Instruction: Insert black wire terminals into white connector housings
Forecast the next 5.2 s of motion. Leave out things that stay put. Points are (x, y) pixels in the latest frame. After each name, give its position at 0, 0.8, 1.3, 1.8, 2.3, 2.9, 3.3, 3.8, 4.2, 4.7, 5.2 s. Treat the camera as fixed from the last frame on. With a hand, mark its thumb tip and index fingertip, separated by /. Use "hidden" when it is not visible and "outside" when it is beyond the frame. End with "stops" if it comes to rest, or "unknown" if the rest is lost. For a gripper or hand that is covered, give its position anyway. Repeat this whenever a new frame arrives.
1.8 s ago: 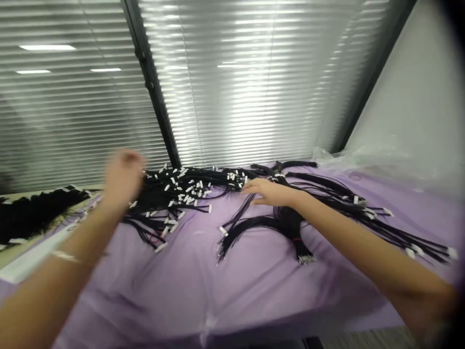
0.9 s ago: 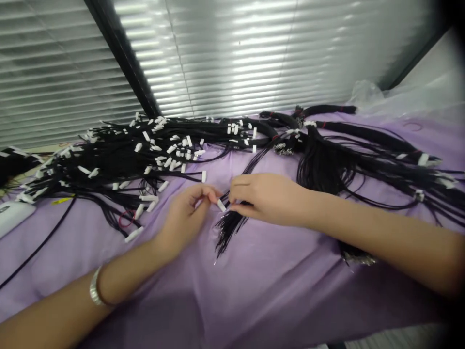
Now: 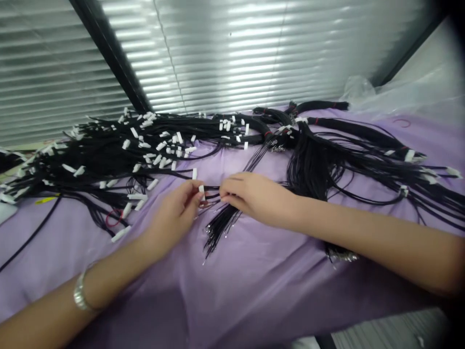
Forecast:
white connector housing with black wires: (202, 193) (203, 213) (204, 214) (204, 213) (205, 215) (206, 217) (207, 217) (201, 204) (201, 207) (205, 208) (206, 216)
black wire with metal terminal: (222, 199) (223, 213) (223, 209) (219, 210) (219, 211) (217, 214) (216, 211) hidden hidden hidden hidden
left hand: (204, 196)/(209, 196) (210, 213)/(212, 216) (211, 215)/(214, 216) (212, 214)/(215, 217) (212, 216)/(217, 217) (213, 217)/(219, 221) (214, 219)/(219, 220) (206, 206)/(208, 209) (210, 207)/(208, 207) (215, 208)/(215, 209) (216, 213)/(219, 216)
right hand: (224, 199)/(224, 204) (227, 211)/(229, 221) (228, 213)/(235, 222) (224, 210)/(225, 218) (225, 213)/(231, 225) (222, 214)/(230, 225) (217, 209)/(224, 220) (229, 208)/(229, 213) unknown

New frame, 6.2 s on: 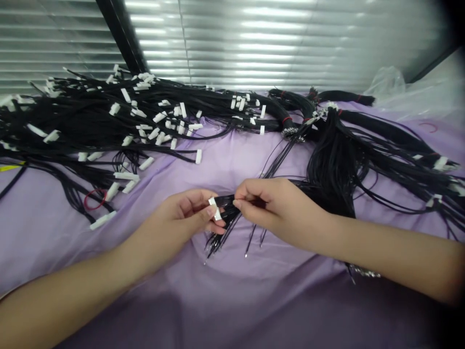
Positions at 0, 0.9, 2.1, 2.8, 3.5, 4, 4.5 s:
white connector housing with black wires: (215, 208) (216, 205) (213, 202) (215, 204) (217, 208) (212, 199) (212, 202)
black wire with metal terminal: hidden (260, 223) (239, 196) (238, 199) (231, 207) hidden hidden
left hand: (226, 207)/(230, 209) (226, 202)/(223, 204) (223, 203)/(224, 205) (222, 205)/(228, 208) (225, 208)/(233, 212) (221, 198)/(225, 202) (217, 198)/(220, 204)
right hand: (237, 205)/(239, 213) (259, 223)/(259, 228) (245, 204)/(248, 212) (242, 201)/(249, 209) (235, 206)/(240, 216) (253, 207)/(243, 195) (265, 204)/(271, 212)

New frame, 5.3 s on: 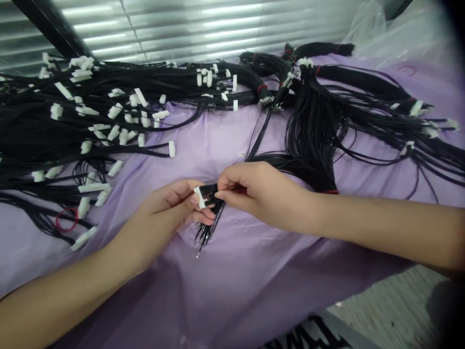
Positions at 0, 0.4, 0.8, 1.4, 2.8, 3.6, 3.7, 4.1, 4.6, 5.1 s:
white connector housing with black wires: (200, 198) (200, 193) (192, 186) (201, 199) (199, 193) (201, 197) (199, 195) (212, 157) (197, 138) (193, 139)
black wire with metal terminal: hidden hidden (221, 192) (217, 196) (218, 197) (215, 194) (212, 192) hidden hidden hidden
left hand: (209, 197)/(216, 193) (210, 193)/(214, 193) (201, 182)/(201, 182) (211, 195)/(215, 189) (205, 195)/(205, 189) (207, 195)/(212, 190) (207, 195)/(212, 190) (201, 177)/(212, 157) (193, 114)/(228, 158) (208, 140)/(208, 148)
right hand: (222, 195)/(228, 202) (221, 195)/(217, 194) (227, 189)/(226, 195) (222, 197)/(225, 201) (222, 208)/(224, 204) (217, 194)/(220, 198) (213, 197)/(217, 200) (229, 170)/(227, 156) (237, 148)/(243, 144) (242, 182)/(233, 187)

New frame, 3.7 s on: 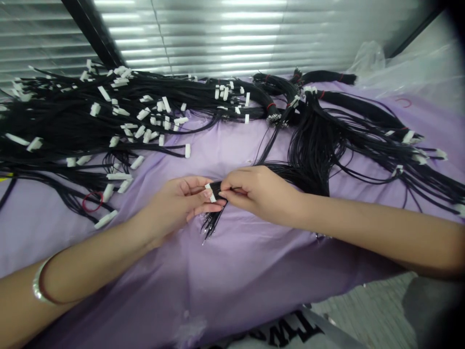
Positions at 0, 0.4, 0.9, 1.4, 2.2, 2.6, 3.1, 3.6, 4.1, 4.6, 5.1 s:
white connector housing with black wires: (210, 193) (226, 161) (212, 144) (211, 145) (203, 157) (205, 186) (207, 191) (207, 190) (207, 190) stops
black wire with metal terminal: hidden hidden hidden hidden (227, 209) (214, 194) (229, 176) (227, 177) (225, 180) (217, 186) (213, 188)
left hand: (217, 193)/(221, 190) (217, 176)/(229, 161) (215, 125)/(240, 163) (223, 147)/(222, 154) (212, 163)/(213, 159) (214, 188)/(216, 185) (215, 191)/(220, 185) (216, 189)/(221, 182) (215, 191)/(220, 183) (219, 193)/(225, 182) (220, 194)/(226, 186)
right hand: (222, 195)/(224, 199) (238, 174)/(236, 162) (246, 156)/(251, 153) (248, 185)/(239, 189) (231, 204)/(231, 213) (220, 195)/(219, 201) (235, 179)/(240, 187) (231, 178)/(237, 187) (228, 181)/(232, 191) (219, 187)/(222, 196) (213, 187)/(216, 194)

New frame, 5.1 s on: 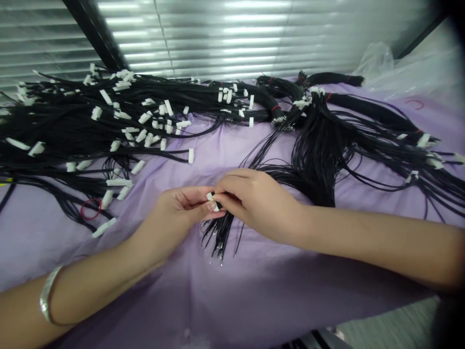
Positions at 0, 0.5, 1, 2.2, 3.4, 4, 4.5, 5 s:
black wire with metal terminal: hidden hidden hidden hidden (215, 208) (231, 186) (226, 192) (219, 194)
left hand: (224, 203)/(231, 194) (221, 201)/(227, 192) (222, 199)/(225, 191) (221, 202)/(228, 192) (216, 196)/(220, 186) (218, 195)/(222, 189) (221, 195)/(226, 186) (223, 199)/(229, 192)
right hand: (217, 195)/(220, 202) (227, 189)/(221, 185) (224, 188)/(226, 190) (221, 194)/(224, 198) (223, 206)/(218, 213) (235, 188)/(238, 193) (230, 192)/(235, 199) (219, 196)/(223, 200)

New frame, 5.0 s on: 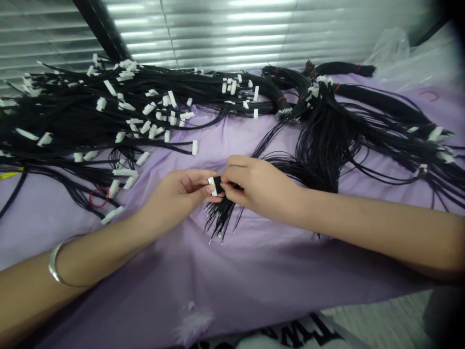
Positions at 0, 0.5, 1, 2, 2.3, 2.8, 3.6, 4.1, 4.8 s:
white connector housing with black wires: (213, 186) (213, 186) (214, 184) (208, 177) stops
black wire with metal terminal: hidden hidden hidden hidden hidden (223, 194) (223, 184) (225, 176) (224, 184)
left hand: (226, 188)/(232, 181) (226, 189)/(229, 179) (226, 189)/(230, 181) (218, 177)/(221, 171) (217, 178)/(223, 173) (218, 178)/(223, 170) (219, 180)/(223, 174) stops
right hand: (222, 186)/(226, 190) (222, 185)/(225, 192) (221, 182)/(222, 192) (226, 191)/(223, 197) (223, 189)/(225, 198) (226, 191)/(225, 194) (226, 183)/(226, 189) (229, 179)/(230, 183) (227, 184)/(230, 186)

